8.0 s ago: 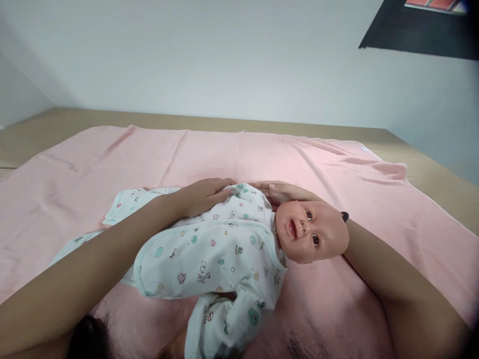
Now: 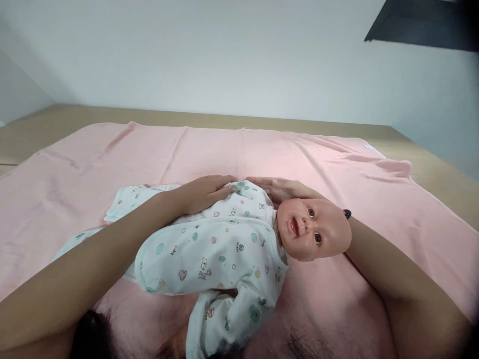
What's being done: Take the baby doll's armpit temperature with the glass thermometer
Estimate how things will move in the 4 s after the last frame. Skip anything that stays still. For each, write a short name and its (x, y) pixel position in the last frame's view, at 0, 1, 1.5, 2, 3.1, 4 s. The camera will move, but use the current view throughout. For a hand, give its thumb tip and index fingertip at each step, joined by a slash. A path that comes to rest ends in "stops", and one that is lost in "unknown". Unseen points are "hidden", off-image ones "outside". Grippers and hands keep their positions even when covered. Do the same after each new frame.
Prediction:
right hand: (280, 184)/(257, 185) (268, 187)/(252, 189) (272, 180)/(253, 189) (277, 180)/(251, 185) (269, 196)/(255, 192) (274, 197)/(253, 190)

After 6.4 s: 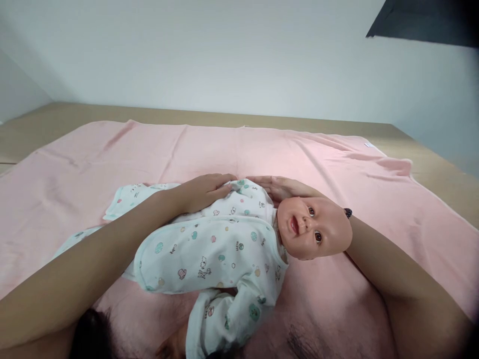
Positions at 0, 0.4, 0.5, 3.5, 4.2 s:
white patterned baby romper: (211, 245) (211, 245) (211, 245) (193, 289) (190, 288)
left hand: (235, 185)/(242, 184) (235, 186)/(242, 184) (236, 186)/(241, 185) (178, 240)/(191, 201) (234, 236)/(244, 210)
right hand: (267, 190)/(248, 186) (262, 188)/(246, 183) (259, 185)/(244, 186) (276, 245)/(268, 217) (270, 206)/(254, 200)

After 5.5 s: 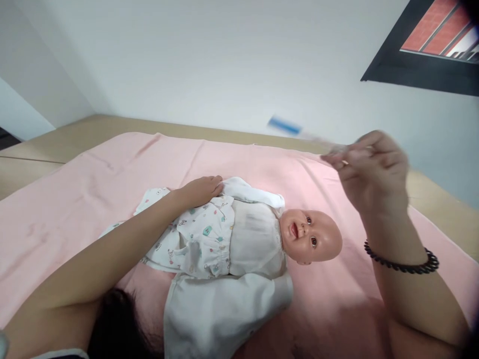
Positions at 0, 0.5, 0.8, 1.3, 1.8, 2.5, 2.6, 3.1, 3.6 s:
glass thermometer with blue end: (307, 136) (430, 104) (429, 125) (281, 168) (270, 169) (273, 178) (274, 180) (270, 173) (281, 182)
right hand: (349, 156)/(355, 156) (347, 147)/(354, 162) (354, 156)/(352, 166) (295, 171)/(306, 174) (305, 174)/(311, 174) (323, 182)/(330, 189) (324, 182)/(329, 191) (311, 185)/(320, 177) (291, 179)/(298, 181)

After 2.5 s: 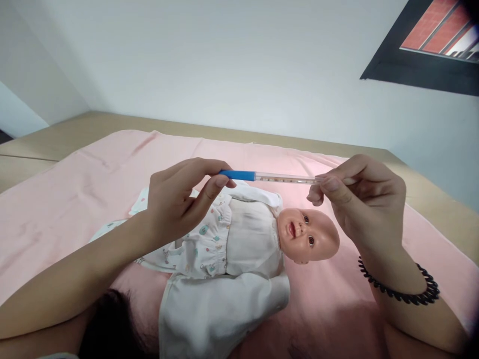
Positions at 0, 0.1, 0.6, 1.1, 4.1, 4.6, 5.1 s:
glass thermometer with blue end: (269, 177) (271, 180) (267, 172) (280, 181) (280, 185) stops
white patterned baby romper: (210, 278) (210, 278) (210, 278) (210, 278) hidden (209, 245) (210, 244)
left hand: (225, 176)/(239, 180) (223, 177)/(236, 185) (224, 172)/(240, 167) (227, 183)/(224, 175) unknown
right hand: (321, 182)/(327, 188) (321, 181)/(327, 190) (309, 184)/(318, 176) (290, 178)/(296, 180) unknown

